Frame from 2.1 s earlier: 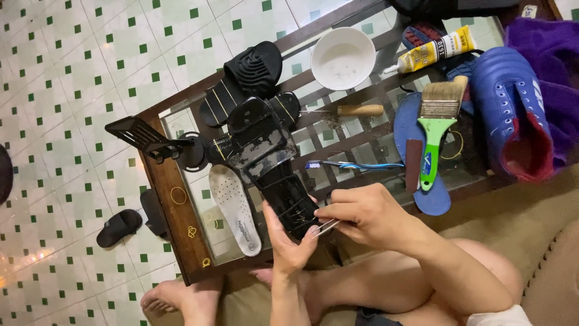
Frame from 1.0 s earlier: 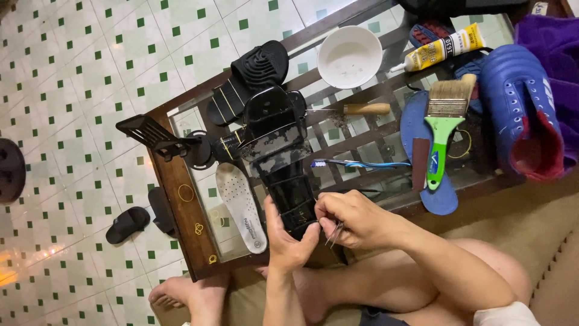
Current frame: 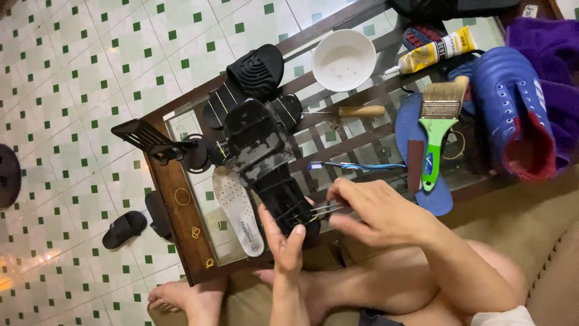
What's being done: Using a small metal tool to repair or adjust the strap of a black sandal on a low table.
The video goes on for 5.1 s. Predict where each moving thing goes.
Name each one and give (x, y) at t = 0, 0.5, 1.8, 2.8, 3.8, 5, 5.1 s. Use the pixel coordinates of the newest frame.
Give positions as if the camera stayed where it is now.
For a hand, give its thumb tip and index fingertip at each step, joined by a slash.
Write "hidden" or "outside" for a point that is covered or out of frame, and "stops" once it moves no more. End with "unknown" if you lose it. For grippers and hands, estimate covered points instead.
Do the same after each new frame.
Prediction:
worn black slide sandal: (267, 168) (264, 169) (275, 170) (272, 169) (279, 168) stops
thin black strap: hidden hidden hidden (320, 223) (326, 225) (316, 188) (315, 187)
right hand: (332, 233)/(330, 204) (342, 210)/(341, 204) (340, 210)/(341, 204) (345, 208)/(341, 200) (342, 212)/(343, 211) (340, 215)/(342, 212) (347, 212)/(341, 208)

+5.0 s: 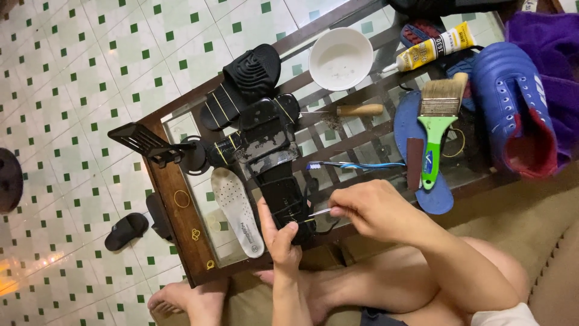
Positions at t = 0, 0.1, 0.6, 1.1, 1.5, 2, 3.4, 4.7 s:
metal tweezers: (323, 211) (323, 207) (362, 153) (366, 155) (319, 211) (318, 213) (319, 212) (328, 185)
thin black strap: (312, 188) (312, 187) (331, 181) (309, 183) (309, 183) (314, 184) (312, 183) (355, 156)
right hand: (337, 215)/(339, 212) (344, 212)/(337, 208) (375, 155)/(371, 154) (381, 163)/(384, 162) (335, 215)/(335, 214) (332, 216)/(333, 215) (332, 215)/(335, 212) (325, 194)/(318, 184)

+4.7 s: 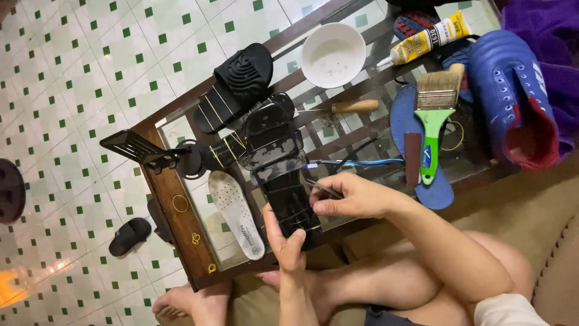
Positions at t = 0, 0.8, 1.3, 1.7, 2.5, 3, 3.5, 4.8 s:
worn black slide sandal: (280, 171) (269, 174) (255, 178) (255, 176) (263, 173) (269, 172) (260, 173) (259, 173)
metal tweezers: (324, 188) (312, 233) (310, 256) (310, 262) (319, 220) (316, 223) (308, 220) (320, 219)
thin black strap: (348, 157) (348, 157) (348, 157) (348, 157) (348, 157) (348, 157) (338, 179) (342, 178)
left hand: (290, 228)/(281, 196) (275, 215)/(273, 194) (261, 216)/(267, 195) (295, 228)/(266, 194) (310, 237)/(275, 197) (310, 237)/(279, 195) (303, 233)/(266, 193) (299, 234)/(265, 196)
right hand: (321, 197)/(313, 187) (329, 229)/(322, 223) (322, 241)/(313, 235) (322, 242)/(313, 235) (335, 222)/(331, 211) (340, 232)/(330, 216) (326, 221)/(320, 214) (306, 237)/(300, 208)

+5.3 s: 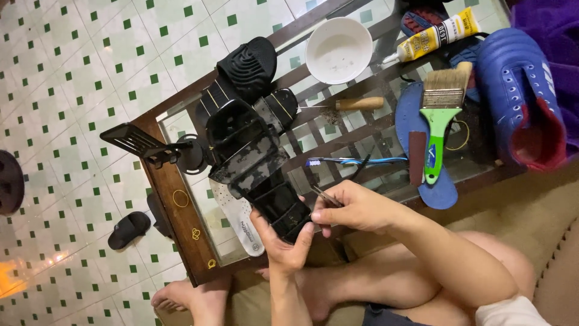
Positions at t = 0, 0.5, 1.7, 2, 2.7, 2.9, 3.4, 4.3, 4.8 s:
worn black slide sandal: (257, 172) (252, 173) (280, 213) (270, 179) (279, 172) (279, 171) (272, 172) stops
metal tweezers: (327, 197) (330, 204) (331, 252) (326, 236) (317, 250) (313, 244) (317, 247) (317, 212) (317, 222)
thin black strap: (357, 170) (351, 174) (320, 265) (344, 187) (344, 186) (348, 184) (349, 185) (353, 179) (353, 179)
left hand: (308, 227)/(268, 196) (311, 230)/(268, 190) (306, 263)/(285, 232) (303, 239)/(275, 201) (311, 238)/(277, 197) (307, 236)/(277, 195) (300, 237)/(272, 202) (294, 244)/(269, 198) (295, 241)/(271, 196)
right hand: (318, 218)/(321, 228) (319, 224)/(321, 230) (323, 255)/(312, 249) (320, 232)/(306, 227) (314, 230)/(313, 227) (312, 233)/(311, 225) (312, 233)/(313, 234) (329, 218)/(327, 210) (330, 222)/(333, 218)

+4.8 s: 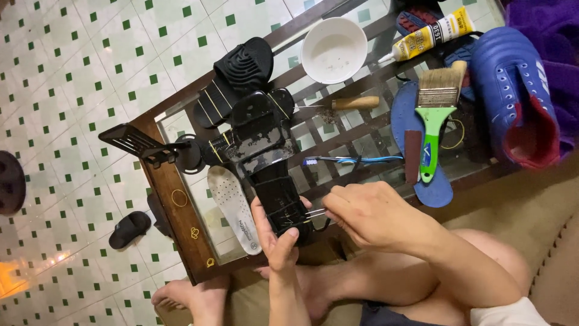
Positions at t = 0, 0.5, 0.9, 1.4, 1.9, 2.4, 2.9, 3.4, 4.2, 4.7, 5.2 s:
metal tweezers: (317, 213) (316, 209) (320, 201) (313, 214) (322, 204) (315, 213) (323, 192) (317, 213) (312, 212) (315, 211) (333, 174)
thin black strap: (353, 168) (353, 170) (321, 217) (348, 173) (324, 219) (349, 178) (312, 203) (320, 226) (320, 226) (320, 226) (315, 187)
left hand: (294, 232)/(271, 188) (300, 223)/(276, 189) (294, 227)/(275, 190) (297, 226)/(274, 189) (297, 223)/(278, 194) (295, 221)/(277, 192) stops
right hand: (329, 213)/(332, 208) (335, 205)/(335, 207) (334, 200)/(336, 194) (327, 215)/(329, 210) (333, 203)/(338, 203) (323, 214)/(335, 215) (343, 189)/(339, 193) (328, 212)/(338, 217) (323, 209)/(329, 214) (326, 211)/(331, 215) (342, 178)/(340, 189)

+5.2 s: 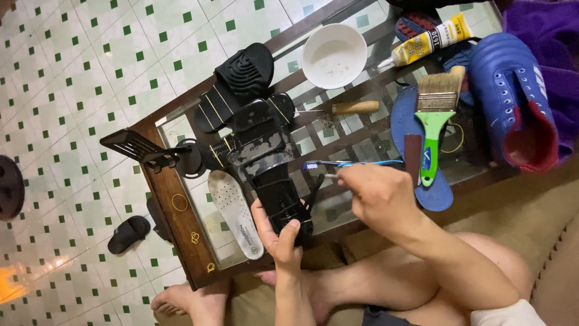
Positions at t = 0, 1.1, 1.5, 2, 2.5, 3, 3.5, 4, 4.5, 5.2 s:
worn black slide sandal: (271, 170) (263, 171) (268, 170) (262, 173) (263, 173) (267, 172) (270, 172) (258, 174) (255, 175) (265, 168)
metal tweezers: (333, 176) (312, 213) (333, 174) (383, 140) (314, 207) (314, 214) (317, 198) (320, 225) (321, 232) (340, 193)
thin black strap: (316, 189) (300, 182) (317, 180) (326, 187) (326, 187) (326, 187) (324, 184) (321, 186) (317, 191) (323, 195)
left hand: (295, 222)/(272, 197) (289, 219)/(267, 193) (292, 220)/(269, 196) (289, 227)/(266, 194) (290, 228)/(266, 196) (295, 226)/(271, 196) (295, 227)/(274, 194) (287, 221)/(265, 192) (285, 221)/(263, 191) (309, 225)/(272, 190)
right hand: (343, 180)/(340, 191) (323, 211)/(336, 223) (348, 179)/(337, 185) (409, 156)/(406, 145) (329, 208)/(321, 220) (328, 215)/(328, 222) (333, 201)/(329, 203) (335, 222)/(332, 218) (341, 230)/(346, 223) (355, 197)/(350, 190)

